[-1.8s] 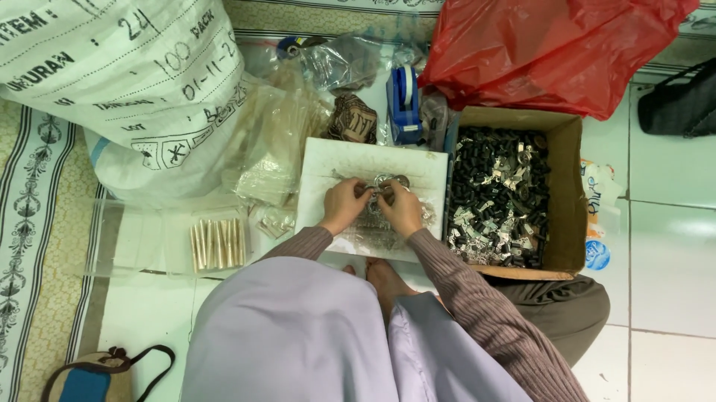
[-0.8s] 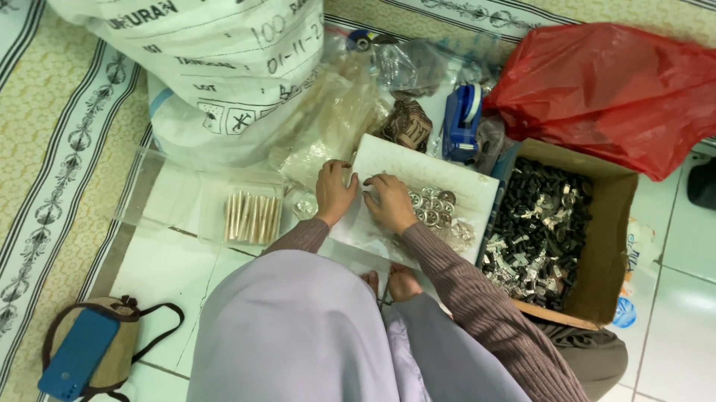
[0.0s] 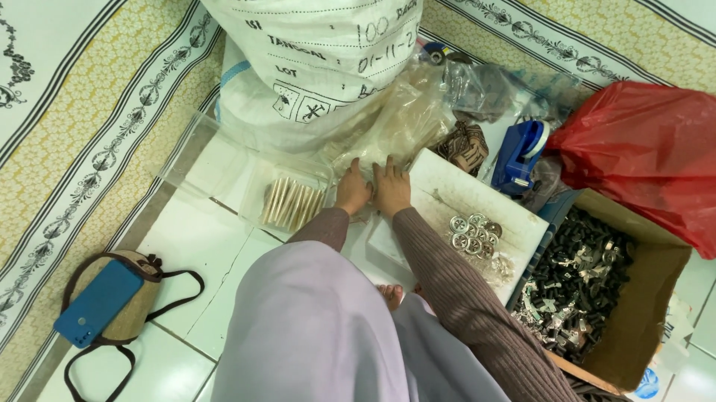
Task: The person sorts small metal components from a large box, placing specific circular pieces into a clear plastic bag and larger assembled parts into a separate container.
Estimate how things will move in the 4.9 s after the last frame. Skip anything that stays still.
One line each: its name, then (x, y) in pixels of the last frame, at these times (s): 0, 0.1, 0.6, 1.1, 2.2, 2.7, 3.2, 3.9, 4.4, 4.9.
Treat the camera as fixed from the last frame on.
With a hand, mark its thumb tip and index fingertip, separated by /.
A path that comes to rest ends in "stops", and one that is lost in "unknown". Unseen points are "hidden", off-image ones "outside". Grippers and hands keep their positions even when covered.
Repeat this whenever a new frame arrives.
small clear plastic bag: hidden hidden (376, 150) (408, 145) (542, 259) (547, 268) (515, 225) (511, 235) (515, 234) (501, 197)
left hand: (368, 184)/(356, 161) (368, 180)/(352, 157) (360, 172)/(358, 167) (420, 176)/(417, 173) (566, 253)/(556, 252) (578, 267)/(563, 261) (495, 203)/(489, 204) (523, 224)/(512, 217) (532, 228)/(522, 218) (490, 176)/(491, 172)
right hand: (374, 192)/(376, 163) (374, 195)/(378, 166) (373, 199)/(374, 169) (409, 200)/(408, 175) (570, 263)/(560, 263) (568, 265)/(567, 260) (559, 246)/(546, 239) (474, 234)/(482, 221) (515, 225)/(529, 225) (486, 242)/(495, 231)

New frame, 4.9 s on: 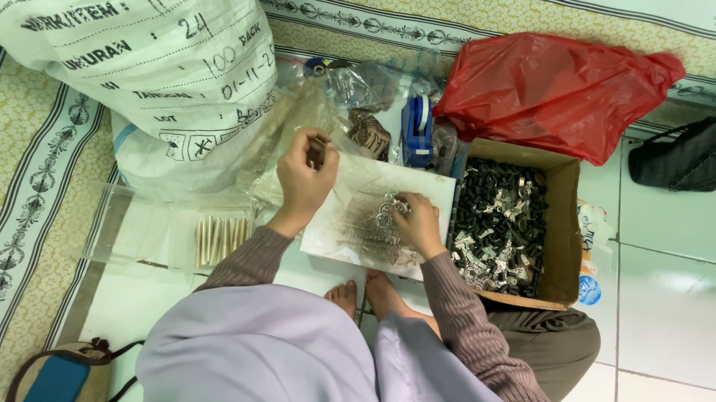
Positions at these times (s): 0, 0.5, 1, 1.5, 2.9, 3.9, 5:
small clear plastic bag: (349, 162) (390, 205) (394, 217) (391, 214) (399, 220) (397, 213) (364, 195)
round silver metal buckle: (399, 205) (413, 201) (427, 197) (407, 208) hidden hidden hidden
left hand: (333, 148)/(331, 144) (388, 184)/(385, 178) (393, 193)/(392, 188) (393, 190)/(391, 185) (408, 197)/(403, 193) (398, 195)/(393, 192) (368, 178)/(362, 174)
right hand: (390, 212)/(395, 199) (380, 223)/(390, 206) (428, 205)/(433, 200) (397, 211)/(409, 201) (410, 204)/(422, 199) (413, 201)/(418, 196) (392, 220)/(401, 206)

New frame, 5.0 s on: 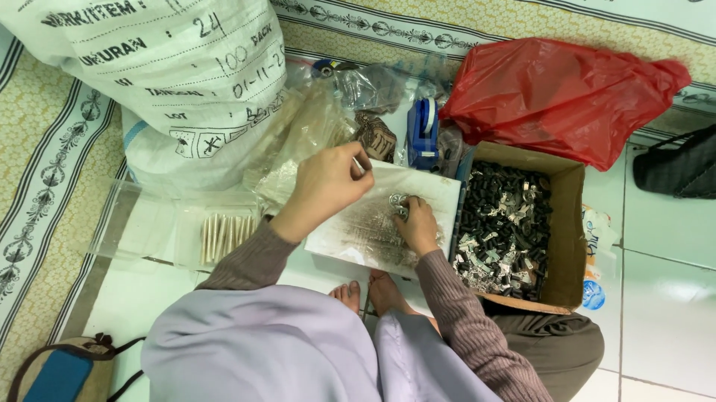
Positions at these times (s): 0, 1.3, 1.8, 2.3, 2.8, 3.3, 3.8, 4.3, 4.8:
small clear plastic bag: (369, 192) (370, 187) (404, 219) (400, 218) (393, 219) (381, 199) (402, 208) (399, 213) (380, 209)
round silver metal buckle: hidden (414, 205) (418, 205) (411, 201) (397, 207) hidden hidden hidden hidden
left hand: (374, 175)/(368, 171) (348, 178)/(347, 173) (402, 209)/(395, 206) (397, 201)/(394, 198) (391, 197)/(389, 194) (358, 181)/(356, 178) (394, 194)/(388, 192) (396, 193)/(389, 192) (365, 185)/(356, 188)
right hand: (395, 220)/(405, 206) (411, 216)/(422, 193) (404, 218)/(414, 201) (413, 205)/(420, 199) (401, 209)/(402, 205) (409, 198)/(407, 184) (414, 211)/(408, 193) (410, 203)/(422, 183) (400, 218)/(404, 194)

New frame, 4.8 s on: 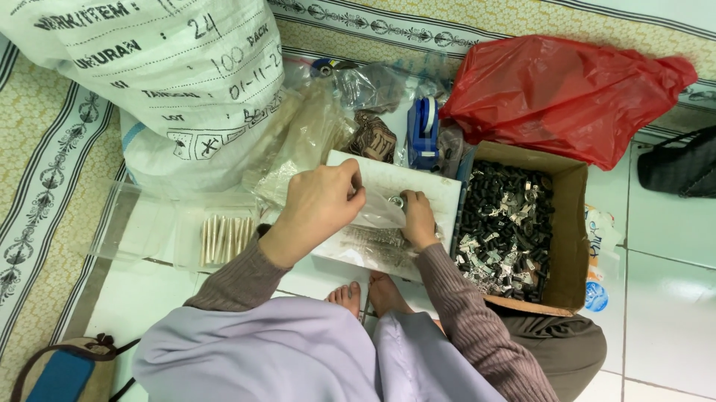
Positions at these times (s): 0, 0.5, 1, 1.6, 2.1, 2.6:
small clear plastic bag: (378, 211) (402, 208) (402, 212) (389, 213) (400, 219) (378, 211)
round silver metal buckle: (397, 202) (434, 203) hidden hidden hidden hidden
round silver metal buckle: (428, 228) (428, 228) (428, 228) (429, 226) (421, 213) hidden
left hand: (362, 187)/(354, 190) (395, 197)/(393, 193) (392, 198)/(391, 195) (367, 189)/(367, 187) (389, 203)/(388, 201) (353, 190)/(353, 187)
right hand: (400, 218)/(404, 193) (430, 207)/(437, 199) (420, 201)/(430, 187) (425, 233)/(431, 219) (416, 218)/(428, 209) (415, 219)/(420, 210)

